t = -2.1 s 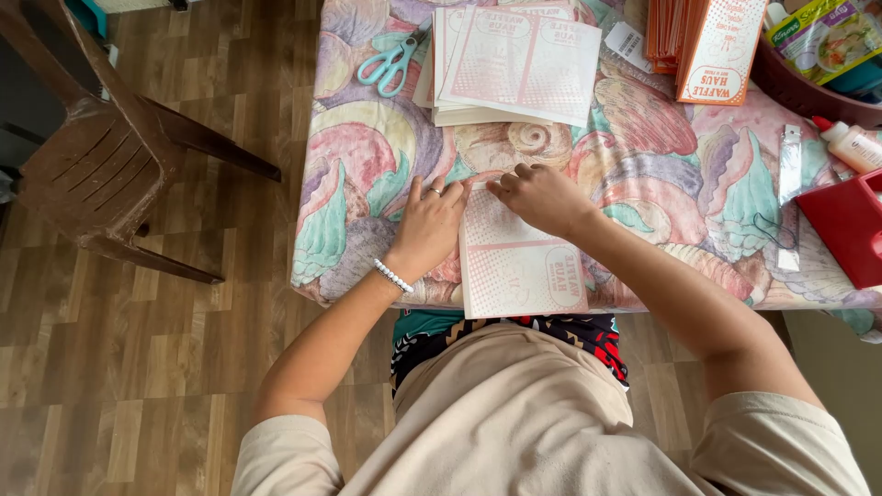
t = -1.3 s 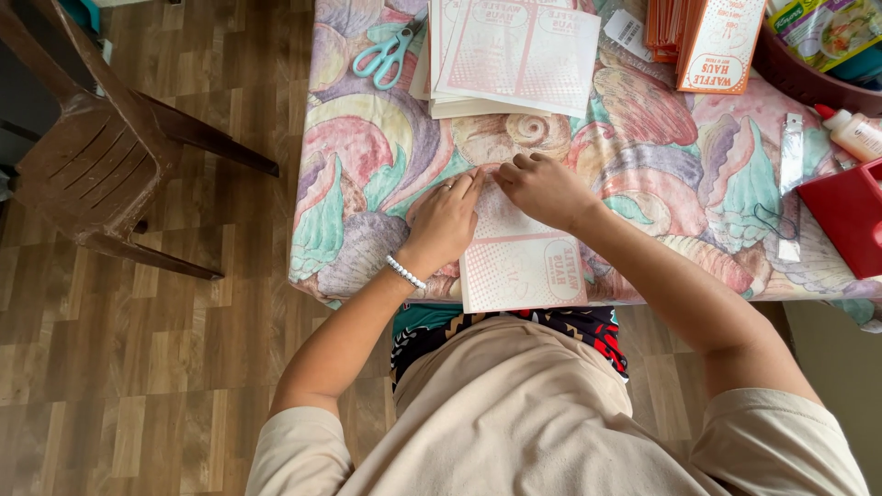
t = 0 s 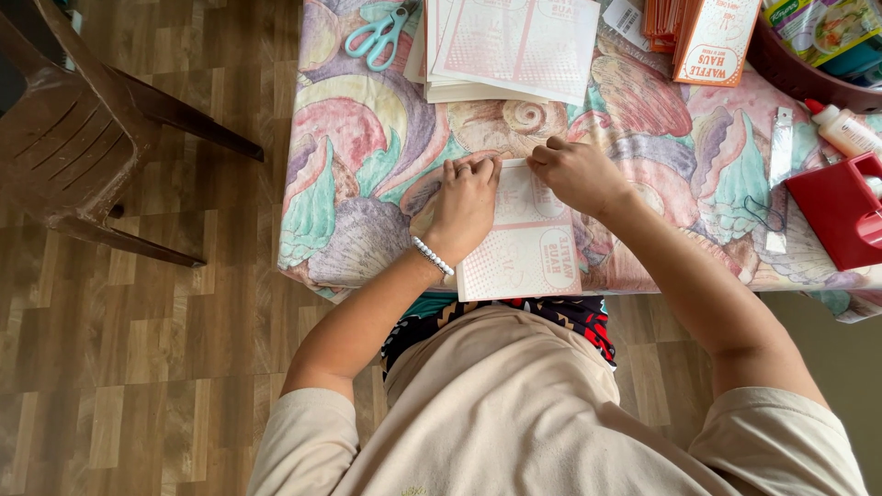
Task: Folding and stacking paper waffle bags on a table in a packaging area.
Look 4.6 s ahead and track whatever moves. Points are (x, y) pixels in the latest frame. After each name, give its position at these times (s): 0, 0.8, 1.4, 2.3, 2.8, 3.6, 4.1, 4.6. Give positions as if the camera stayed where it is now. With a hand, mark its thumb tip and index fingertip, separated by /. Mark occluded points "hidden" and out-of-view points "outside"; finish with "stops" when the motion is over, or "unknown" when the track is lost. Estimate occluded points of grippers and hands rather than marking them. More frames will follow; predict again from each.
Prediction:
orange printed paper waffle bag: (515, 230) (519, 227) (516, 234) (542, 166) (538, 196) (525, 220) (537, 236) (543, 238)
left hand: (483, 192)/(495, 160) (484, 187)/(502, 164) (493, 178)/(490, 159) (464, 187)/(471, 173) (463, 188)/(461, 182) (485, 190)/(480, 143) (494, 215)/(488, 195) (502, 221)/(495, 200)
right hand: (542, 165)/(548, 174) (604, 161)/(579, 159) (571, 191)/(585, 166) (561, 166)/(581, 153) (581, 191)/(601, 171) (535, 213)/(552, 136) (567, 214)/(583, 166) (565, 202)/(581, 165)

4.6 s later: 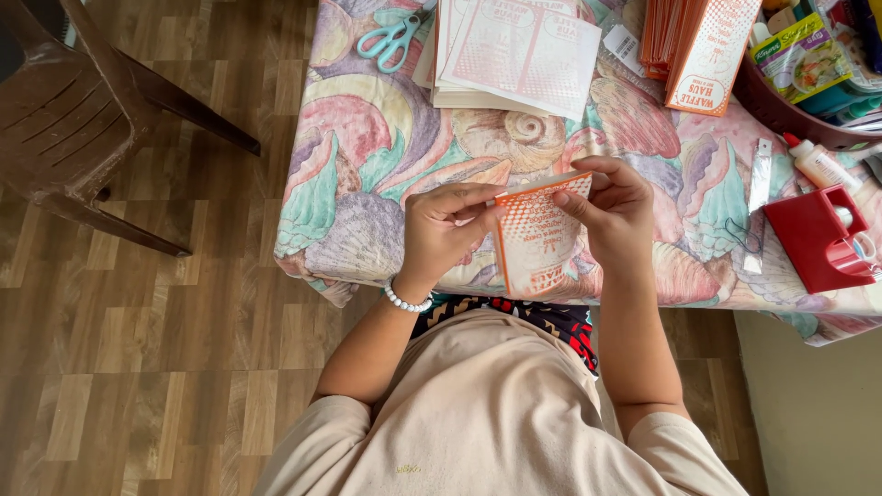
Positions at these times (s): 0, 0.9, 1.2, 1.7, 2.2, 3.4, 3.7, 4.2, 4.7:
orange printed paper waffle bag: (539, 233) (516, 226) (509, 228) (510, 215) (498, 212) (516, 218) (529, 226) (518, 226) (514, 246)
left hand: (502, 212)/(497, 190) (495, 195)/(493, 160) (483, 188)/(479, 144) (480, 188)/(484, 160) (485, 229)/(481, 188) (506, 193)/(504, 160) (506, 182)/(511, 171) (500, 185)/(500, 174) (506, 187)/(512, 185)
right hand: (561, 202)/(579, 168) (548, 214)/(558, 192) (558, 210)/(571, 208) (566, 205)/(576, 201) (556, 212)/(563, 208) (548, 203)/(556, 188) (575, 197)/(586, 163) (568, 205)/(581, 183) (569, 205)/(584, 207)

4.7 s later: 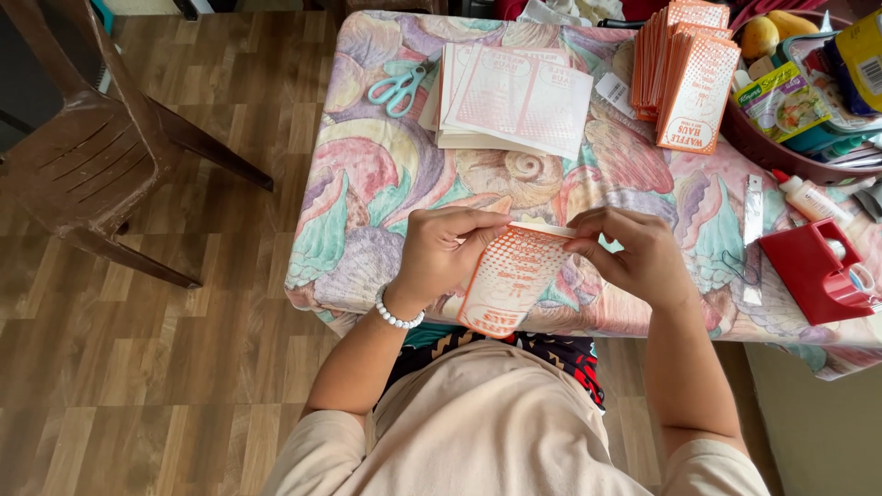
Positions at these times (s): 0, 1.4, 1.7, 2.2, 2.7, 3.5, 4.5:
orange printed paper waffle bag: (513, 277) (539, 267) (534, 214) (521, 220) stops
left hand: (504, 221)/(509, 220) (501, 234)/(504, 231) (487, 202)/(494, 195) (456, 230)/(452, 233) (478, 252)/(484, 219) (478, 258)/(485, 221) (473, 261)/(487, 221)
right hand: (565, 238)/(579, 240) (585, 225)/(609, 183) (507, 241)/(539, 201) (503, 244)/(506, 246) (516, 254)/(507, 257) (496, 219)/(494, 203) (518, 247)/(517, 236)

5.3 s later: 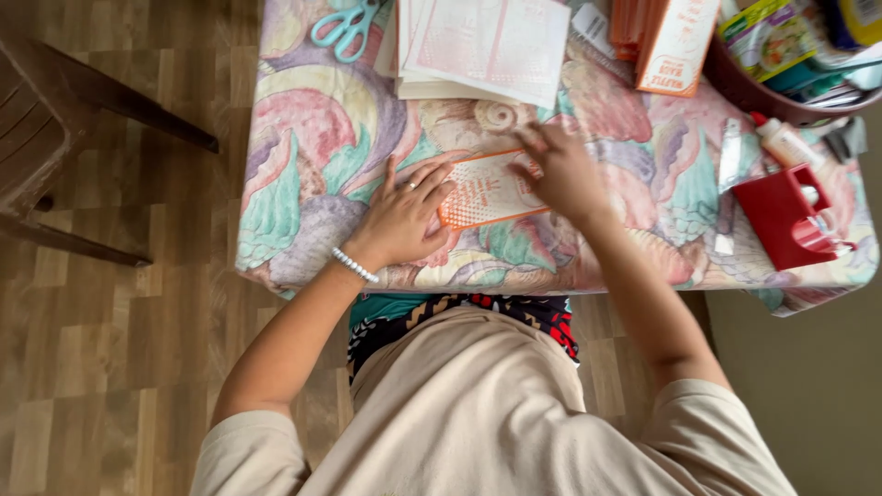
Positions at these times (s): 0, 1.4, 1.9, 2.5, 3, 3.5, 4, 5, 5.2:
orange printed paper waffle bag: (493, 189) (664, 174) stops
bunch of unfolded waffle bag sheets: (488, 41) (481, 17) outside (486, 19) (468, 23) (470, 38) (481, 28) (480, 104) (491, 136)
left hand: (444, 232)/(453, 187) (421, 128)/(415, 109) (455, 71)/(453, 85) (466, 60)/(462, 59) (464, 84)/(465, 89) (474, 67)/(467, 70) (488, 46)/(465, 48) (426, 80)/(426, 94) (438, 110)/(435, 107)
right hand: (512, 165)/(513, 134) (496, 55)/(487, 49) (495, 38)/(490, 22) (495, 63)/(484, 40) (516, 36)/(511, 17) (507, 58)/(496, 21) (499, 58)/(497, 13) (511, 123)/(542, 95) (498, 148)/(531, 110)

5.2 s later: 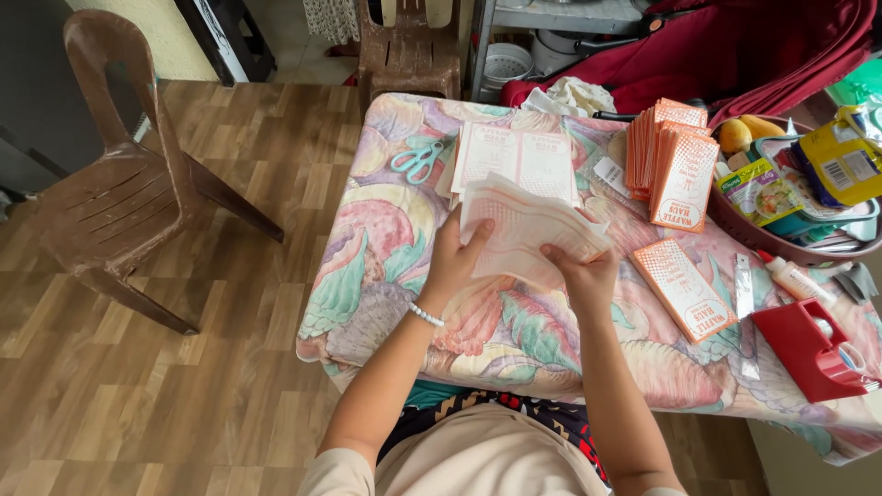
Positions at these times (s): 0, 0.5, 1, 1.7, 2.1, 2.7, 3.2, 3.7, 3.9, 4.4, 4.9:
bunch of unfolded waffle bag sheets: (531, 234) (521, 243) (523, 240) (525, 241) (526, 248) (523, 250) (517, 236) (513, 235) (520, 227) (517, 230) (532, 234)
left hand: (493, 211)/(489, 210) (476, 222)/(471, 220) (477, 219)/(468, 222) (464, 218)/(466, 214) (459, 219)/(461, 209) (482, 237)/(477, 214) (468, 223)/(466, 221) (462, 225)/(467, 228) (463, 222)/(467, 222) (463, 227)/(467, 228) (508, 211)/(516, 207)
right hand: (534, 247)/(562, 220) (543, 246)/(576, 216) (548, 245)/(569, 229) (568, 244)/(573, 243) (572, 256)/(583, 249) (562, 236)/(574, 234) (540, 240)/(559, 219) (539, 242)/(558, 215) (540, 239)/(564, 219) (540, 241)/(558, 228) (531, 239)/(600, 165)

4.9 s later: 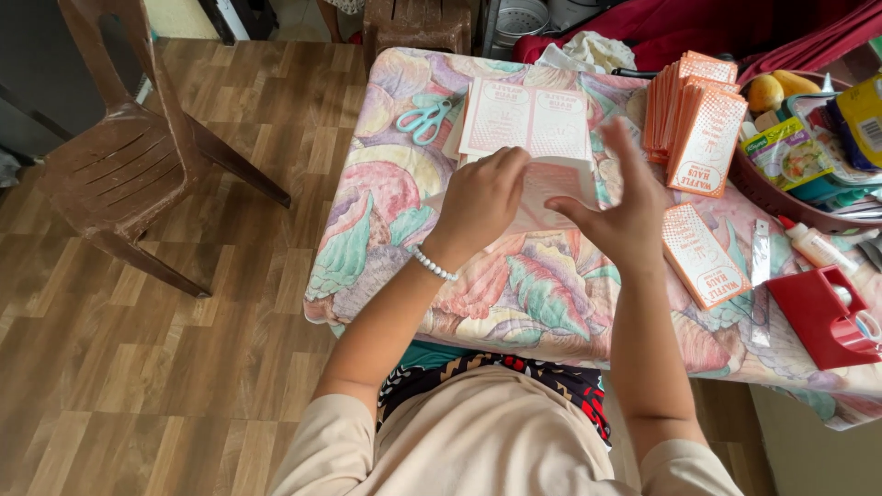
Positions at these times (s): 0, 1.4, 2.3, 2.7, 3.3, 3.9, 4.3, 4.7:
bunch of unfolded waffle bag sheets: (544, 196) (527, 207) (530, 209) (514, 202) (536, 282) (529, 274) stops
left hand: (520, 171)/(528, 166) (465, 188)/(471, 189) (463, 193)/(469, 198) (466, 190)/(475, 195) (476, 220)/(475, 194) (469, 223)/(480, 221) (469, 227)/(480, 224) (471, 225)/(487, 226)
right hand: (543, 200)/(621, 119) (551, 215)/(567, 211) (575, 206)/(625, 171) (532, 172)/(536, 162) (537, 215)/(535, 214) (521, 223)/(520, 220) (551, 219)/(544, 225) (548, 228)/(537, 224)

